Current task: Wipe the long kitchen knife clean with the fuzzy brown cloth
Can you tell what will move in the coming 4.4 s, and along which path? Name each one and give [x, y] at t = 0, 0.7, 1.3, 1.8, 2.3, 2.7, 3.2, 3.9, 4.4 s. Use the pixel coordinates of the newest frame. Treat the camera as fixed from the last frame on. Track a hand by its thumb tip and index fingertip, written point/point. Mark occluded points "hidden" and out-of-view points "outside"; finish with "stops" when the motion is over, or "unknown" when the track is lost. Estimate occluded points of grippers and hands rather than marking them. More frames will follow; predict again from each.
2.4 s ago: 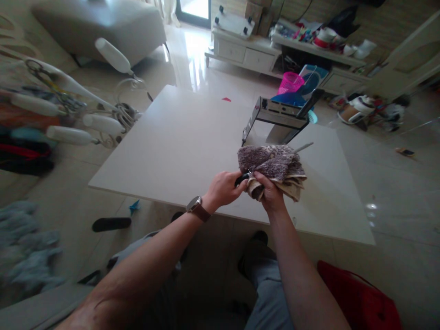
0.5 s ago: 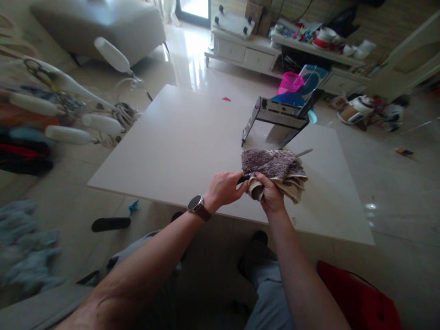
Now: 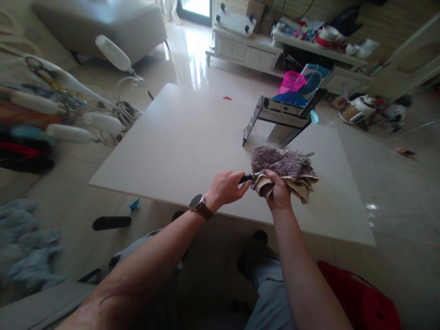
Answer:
long knife-like steel rod with black handle: [273, 169] [271, 165] [269, 166] [265, 166] [265, 170] [266, 172] [265, 168] [259, 178] [262, 177]
fuzzy brown cloth: [279, 169] [283, 167] [278, 167] [273, 169] [276, 171] [292, 171] [274, 172] [312, 177] [300, 173]
left hand: [250, 181]/[242, 186] [249, 178]/[246, 190] [248, 177]/[244, 189] [248, 176]/[245, 189] [248, 178]/[244, 190] [250, 180]/[240, 192] [247, 179]/[236, 189] [240, 183]/[228, 190] [243, 183]/[232, 190]

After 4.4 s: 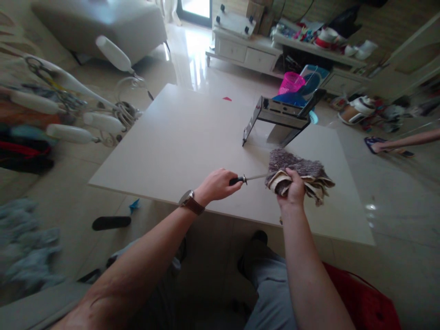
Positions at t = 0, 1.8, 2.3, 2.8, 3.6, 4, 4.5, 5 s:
long knife-like steel rod with black handle: [261, 177] [261, 179] [263, 179] [262, 172] [263, 178] [251, 165] [243, 152] [229, 135]
fuzzy brown cloth: [299, 173] hidden hidden [283, 169] [308, 176] [309, 174] [280, 164] [260, 166]
left hand: [242, 183]/[232, 190] [243, 184]/[232, 191] [245, 184]/[233, 191] [245, 181]/[235, 189] [244, 183]/[233, 189] [239, 173]/[229, 184] [239, 165]/[231, 180] [239, 158]/[235, 165]

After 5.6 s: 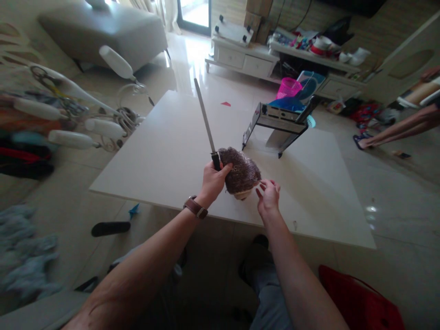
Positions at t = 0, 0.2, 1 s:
long knife-like steel rod with black handle: [210, 136] [220, 136] [280, 140]
fuzzy brown cloth: [241, 172] [238, 177] [246, 186]
left hand: [231, 163]/[222, 169] [235, 168]/[227, 173] [253, 185]/[244, 175]
right hand: [263, 179]/[267, 179] [258, 174]/[257, 174] [253, 168]/[255, 173]

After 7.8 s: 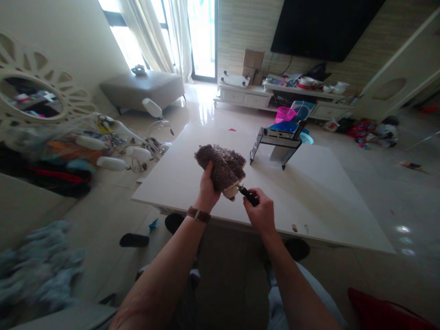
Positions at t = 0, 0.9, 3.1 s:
long knife-like steel rod with black handle: [229, 181] [237, 173] [235, 184]
fuzzy brown cloth: [222, 168] [237, 178] [203, 164]
left hand: [211, 160]/[222, 158] [239, 175]/[235, 170] [198, 157]/[205, 152]
right hand: [244, 196]/[245, 195] [251, 193]/[253, 195] [257, 199]/[257, 199]

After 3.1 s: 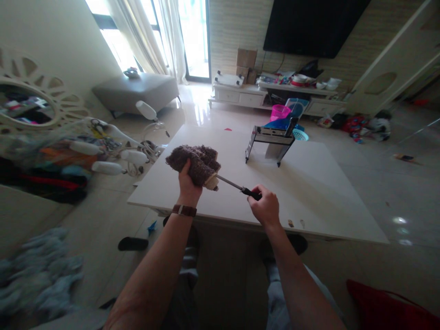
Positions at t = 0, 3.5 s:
fuzzy brown cloth: [195, 164] [223, 176]
left hand: [190, 157]/[197, 152] [218, 169]/[220, 167]
right hand: [250, 197]/[250, 196] [238, 200]/[235, 199]

